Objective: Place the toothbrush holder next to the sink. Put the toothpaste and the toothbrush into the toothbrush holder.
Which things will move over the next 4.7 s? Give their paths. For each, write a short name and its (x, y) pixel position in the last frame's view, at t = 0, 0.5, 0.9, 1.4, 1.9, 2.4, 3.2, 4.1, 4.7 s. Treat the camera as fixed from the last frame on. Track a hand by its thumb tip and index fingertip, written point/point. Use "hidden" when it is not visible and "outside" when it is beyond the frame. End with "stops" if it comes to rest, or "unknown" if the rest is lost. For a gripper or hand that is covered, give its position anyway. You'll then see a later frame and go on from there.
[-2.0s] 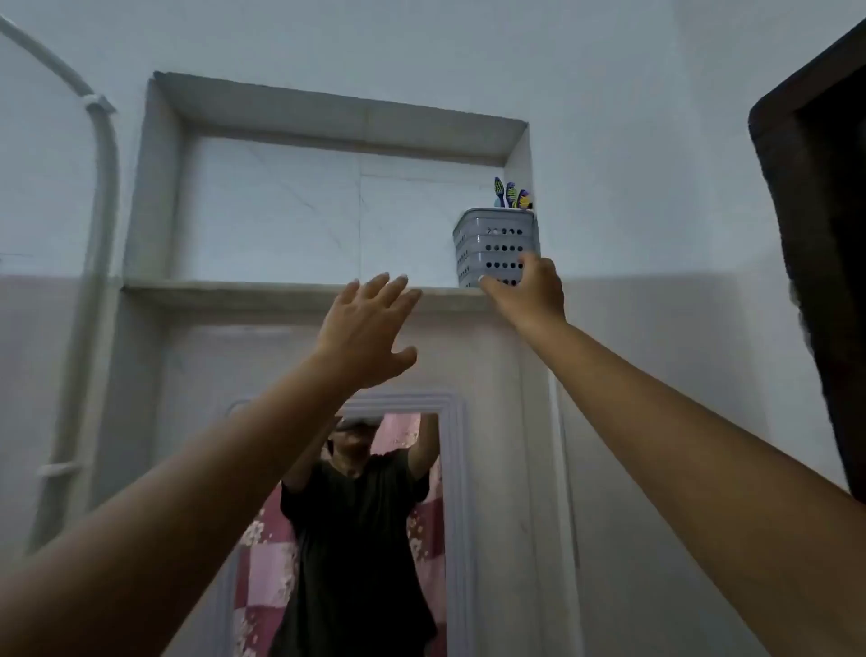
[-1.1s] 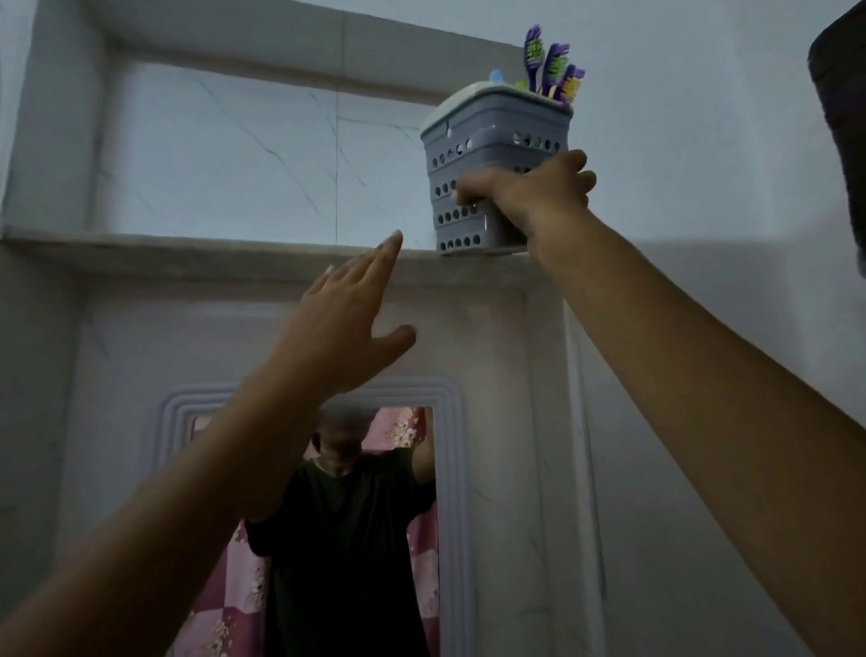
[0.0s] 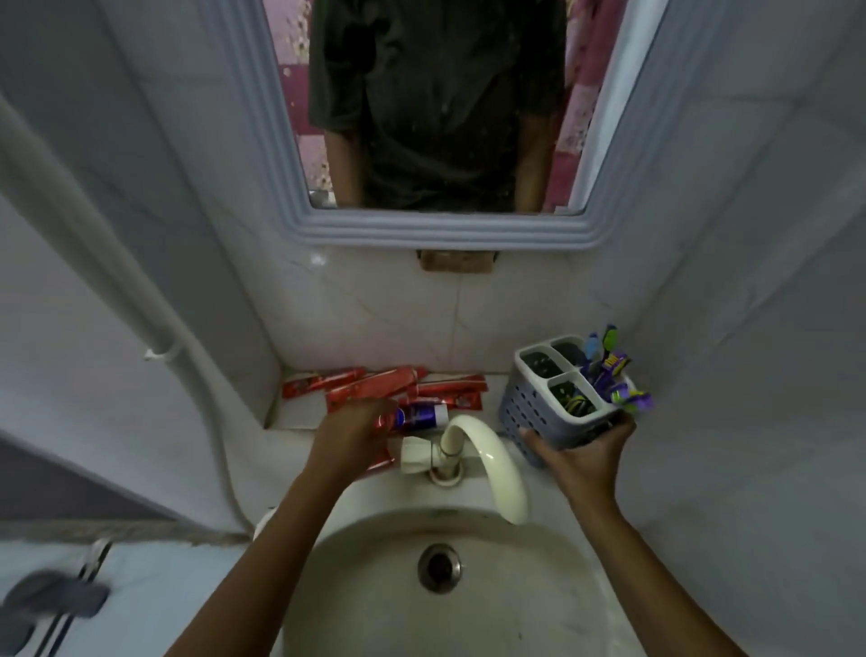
grey perforated toothbrush holder: (558, 400) (547, 385) stops
purple and red toothpaste tube with white cap: (403, 419) (407, 415) (433, 357) (522, 361) (522, 368) (521, 369) hidden hidden hidden
small red toothpaste tube: (449, 401) (449, 401) (449, 401) (449, 401) (449, 401) (445, 408) (515, 360) hidden hidden
small red toothpaste tube: (448, 386) (448, 386) (448, 386) (448, 386) (448, 386) (448, 386) (448, 386) (464, 328) (541, 349)
left hand: (390, 427)/(397, 413) (407, 426)/(405, 400) (422, 374)/(426, 349) (489, 341)/(502, 344) (434, 362)/(447, 346) (435, 420)/(435, 398) (513, 341)/(508, 319) (473, 335)/(463, 313) (529, 322)/(532, 315)
right hand: (522, 437)/(601, 402) (508, 427)/(570, 393) (507, 433)/(563, 398) (506, 421)/(561, 399) stops

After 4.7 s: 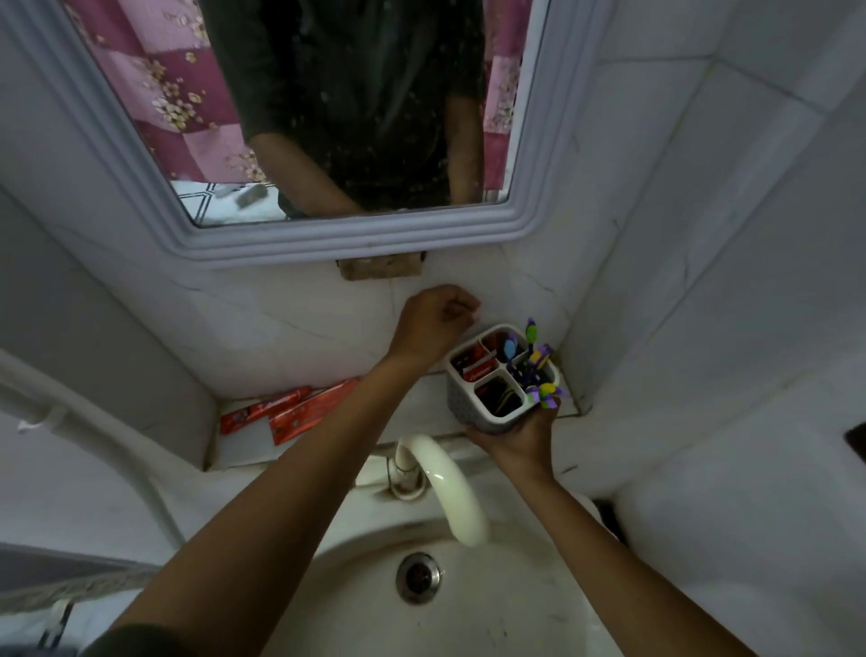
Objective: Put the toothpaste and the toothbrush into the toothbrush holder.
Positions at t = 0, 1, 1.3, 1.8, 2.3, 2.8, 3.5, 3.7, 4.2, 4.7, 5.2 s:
small red toothpaste tube: hidden (374, 338) (478, 309) (492, 343) hidden hidden hidden hidden hidden hidden hidden
large orange-red toothpaste tube: (314, 409) (314, 409) (314, 409) (317, 405) (322, 416) (417, 385) (480, 401) (443, 406) (472, 391) (480, 388) (485, 386)
small red toothpaste tube: (264, 409) (264, 409) (264, 409) (264, 409) (264, 409) (264, 409) (264, 409) (264, 409) (278, 406) (421, 324) (464, 359)
left hand: (472, 321)/(474, 313) (393, 333)/(384, 311) (486, 321)/(484, 306) (361, 385)/(350, 385) (333, 439)/(321, 405) (424, 394)/(442, 343) (489, 404)/(495, 385) (482, 400)/(493, 354) (288, 407)/(285, 400) (437, 322)/(428, 279) (441, 354)/(434, 326)
right hand: (461, 429)/(517, 388) (456, 429)/(513, 385) (458, 429)/(516, 387) (463, 428)/(514, 387) (460, 430)/(511, 386) (463, 434)/(507, 390) (459, 434)/(499, 389) (464, 433)/(493, 407) (458, 429)/(508, 387) (461, 433)/(495, 401) (465, 430)/(510, 386)

